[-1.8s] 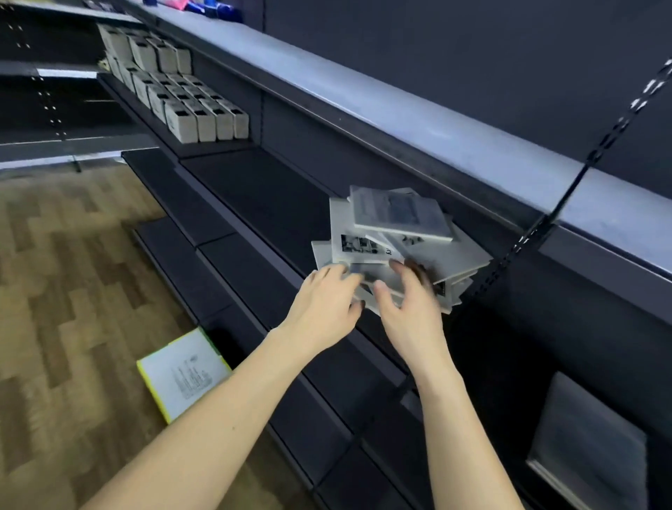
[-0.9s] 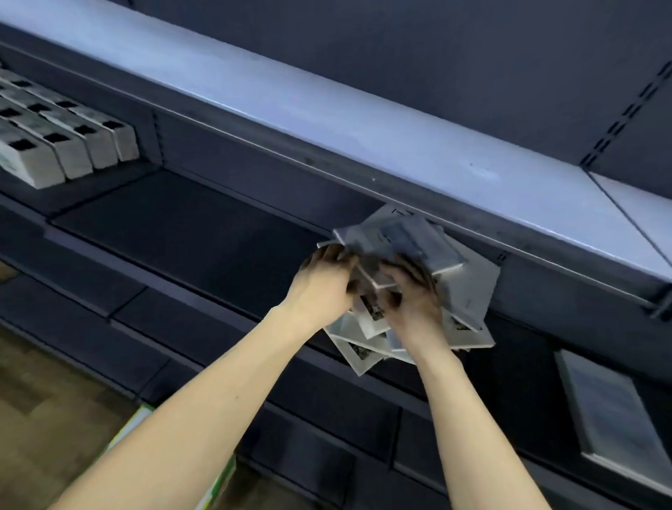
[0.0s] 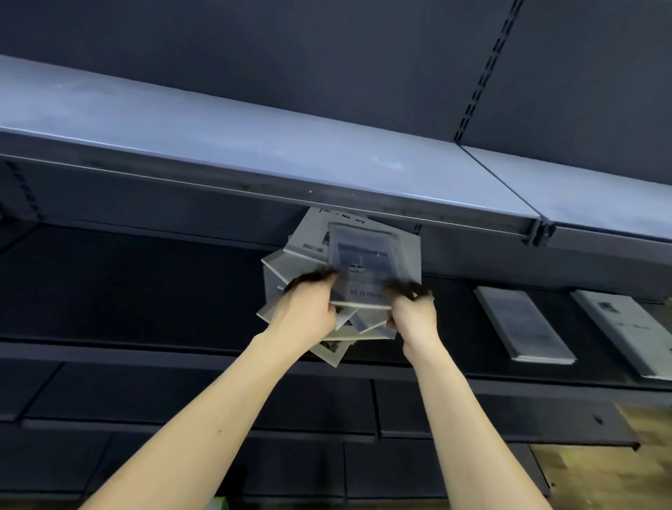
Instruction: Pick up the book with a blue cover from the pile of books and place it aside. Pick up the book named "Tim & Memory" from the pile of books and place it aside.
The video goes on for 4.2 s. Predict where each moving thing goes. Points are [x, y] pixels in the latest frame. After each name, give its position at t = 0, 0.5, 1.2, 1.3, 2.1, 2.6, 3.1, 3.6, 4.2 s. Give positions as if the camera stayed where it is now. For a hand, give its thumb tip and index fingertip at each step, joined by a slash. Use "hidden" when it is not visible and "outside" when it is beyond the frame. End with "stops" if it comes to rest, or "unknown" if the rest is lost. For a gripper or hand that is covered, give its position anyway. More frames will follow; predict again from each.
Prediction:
blue "Moment" book with boat cover: [365, 265] [413, 284] [567, 333] [582, 344] [572, 349] [540, 324] [532, 320] [529, 322] [526, 321]
left hand: [324, 298]/[339, 264] [357, 295]/[372, 270] [508, 331]/[511, 307] [523, 341]/[524, 317] [529, 346]/[526, 327] [514, 331]/[508, 317] [525, 335]/[514, 324] [529, 338]/[513, 325] [512, 332]/[492, 307]
right hand: [387, 285]/[390, 282] [450, 315]/[441, 307] [611, 376]/[590, 358] [627, 388]/[604, 371] [619, 380]/[602, 369] [584, 340]/[578, 337] [546, 342]/[561, 325] [546, 346]/[549, 331] [546, 323]/[532, 307]

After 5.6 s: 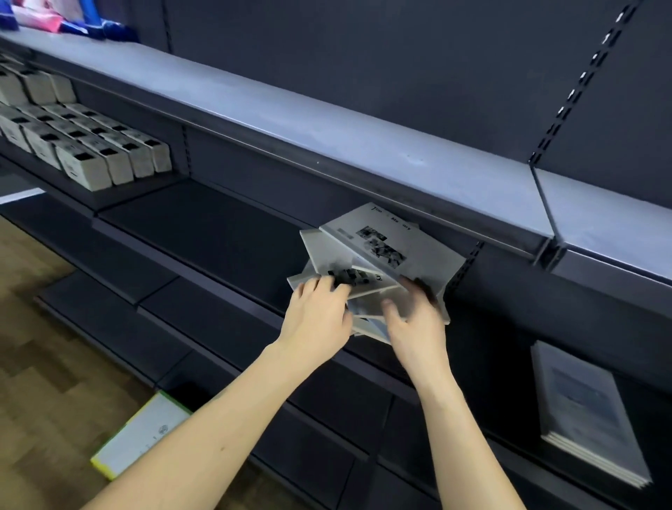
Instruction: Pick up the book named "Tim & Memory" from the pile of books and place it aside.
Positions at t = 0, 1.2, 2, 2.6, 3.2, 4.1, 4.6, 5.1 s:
white "Tim & Memory" book with photo collage and sideways title: [393, 248] [373, 255] [359, 276] [395, 296] [520, 437] outside outside outside
left hand: [347, 305]/[349, 282] [341, 262]/[348, 248] [332, 278]/[338, 252] [347, 275]/[352, 256] [450, 364]/[461, 340] outside outside outside
right hand: [388, 297]/[398, 275] [357, 307]/[372, 281] [369, 292]/[369, 297] [408, 330]/[402, 315] outside/[539, 497] outside outside outside

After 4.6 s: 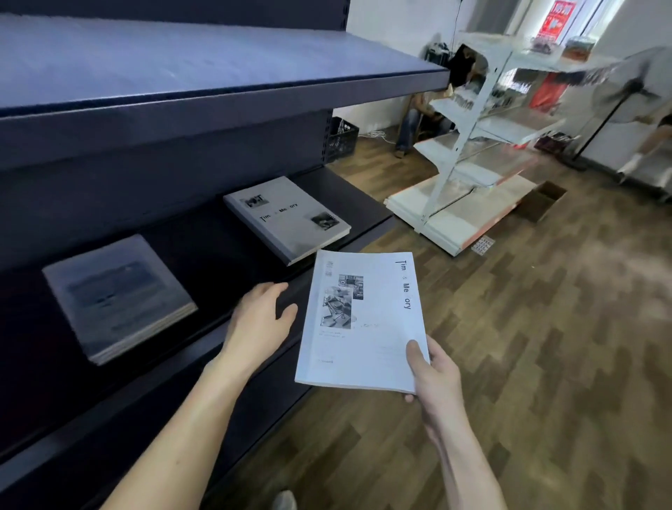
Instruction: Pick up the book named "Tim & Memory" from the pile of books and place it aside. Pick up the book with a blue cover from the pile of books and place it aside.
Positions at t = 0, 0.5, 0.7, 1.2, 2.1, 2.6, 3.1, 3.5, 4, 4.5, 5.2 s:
white "Tim & Memory" book with photo collage and sideways title: [363, 320] [332, 276] [324, 264] [308, 223] [290, 220] stops
left hand: [293, 303]/[285, 281] [282, 265]/[272, 250] [279, 258]/[266, 246] [281, 251]/[260, 243] [283, 238]/[261, 233] [275, 262]/[247, 254] [196, 342]/[146, 341] outside unknown
right hand: [408, 344]/[399, 333] [372, 281]/[365, 277] [365, 263]/[359, 265] [342, 240]/[351, 200] [326, 236]/[327, 213] [306, 243]/[288, 226] [228, 320]/[193, 295] outside outside outside outside

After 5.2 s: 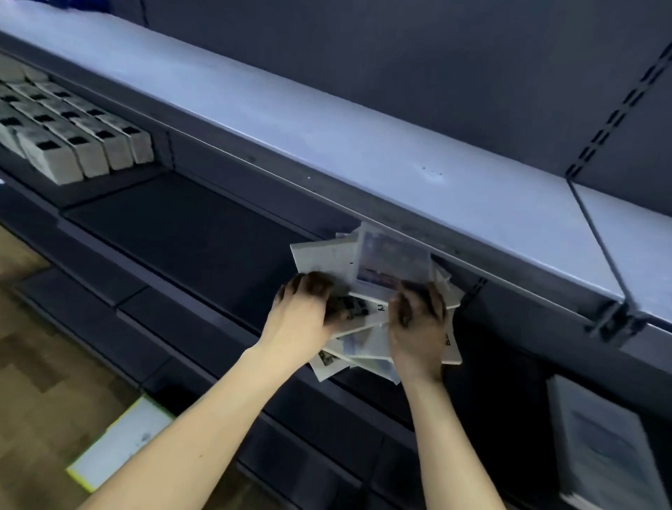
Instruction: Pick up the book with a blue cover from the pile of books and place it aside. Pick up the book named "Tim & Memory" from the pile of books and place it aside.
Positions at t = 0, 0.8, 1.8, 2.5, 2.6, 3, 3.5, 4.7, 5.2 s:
blue book with sunset sky cover: [393, 265] [402, 324] outside outside outside outside [642, 506] [610, 449] [608, 451]
left hand: [345, 306]/[339, 283] [334, 309]/[348, 289] [477, 450]/[500, 428] outside outside outside [568, 474]/[573, 441] [601, 468]/[586, 437] [594, 484]/[571, 435]
right hand: [395, 296]/[397, 289] [402, 361]/[402, 345] outside outside outside outside outside [651, 496]/[659, 490] [649, 495]/[658, 460]

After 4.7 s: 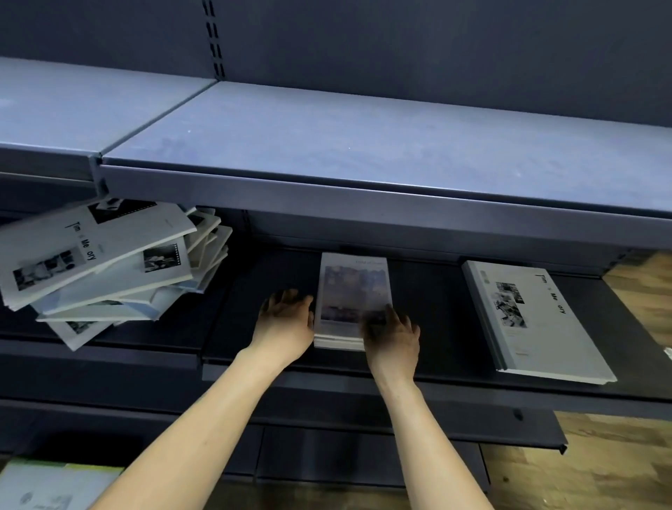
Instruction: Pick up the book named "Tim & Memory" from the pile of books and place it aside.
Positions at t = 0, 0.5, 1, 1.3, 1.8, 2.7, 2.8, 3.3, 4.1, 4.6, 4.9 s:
white "Tim & Memory" book with two corner photos: [84, 245] [84, 245] [84, 245] [84, 245] [84, 245] [102, 235] [105, 236] [111, 247] [107, 289] [212, 376] [301, 462]
left hand: [309, 309]/[311, 293] [283, 322]/[274, 294] [187, 350]/[153, 323] [91, 363]/[71, 344] outside outside outside outside outside/[12, 251] [108, 325]/[141, 291] [195, 381]/[227, 347]
right hand: [364, 314]/[383, 308] [323, 311]/[346, 285] [224, 339]/[233, 301] [141, 347]/[146, 315] [3, 360]/[26, 320] [48, 275]/[93, 254] [48, 267]/[105, 251] [60, 269]/[129, 253] [83, 321]/[98, 283] [193, 447]/[221, 401] outside

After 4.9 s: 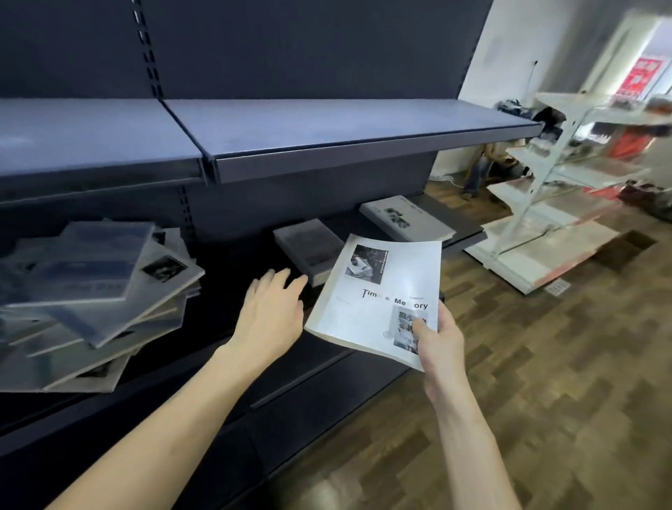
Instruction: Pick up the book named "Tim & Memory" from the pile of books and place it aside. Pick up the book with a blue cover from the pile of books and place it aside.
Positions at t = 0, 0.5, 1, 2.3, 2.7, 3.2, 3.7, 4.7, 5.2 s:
white "Tim & Memory" book with two corner photos: [380, 300] [463, 315] [461, 287] [421, 229] [419, 222] [414, 220] stops
left hand: [296, 301]/[300, 275] [390, 305]/[390, 281] [404, 280]/[402, 262] [400, 226]/[393, 213] [412, 223]/[400, 210] [411, 220]/[399, 209] [409, 219]/[399, 211] [409, 227]/[392, 220] [388, 260]/[362, 256]
right hand: [415, 321]/[416, 293] [505, 338]/[509, 312] [498, 302]/[499, 280] [451, 220]/[446, 209] [448, 218]/[443, 206] [439, 220]/[434, 209] [434, 222]/[428, 216] [418, 225]/[401, 212] [403, 254]/[378, 235]

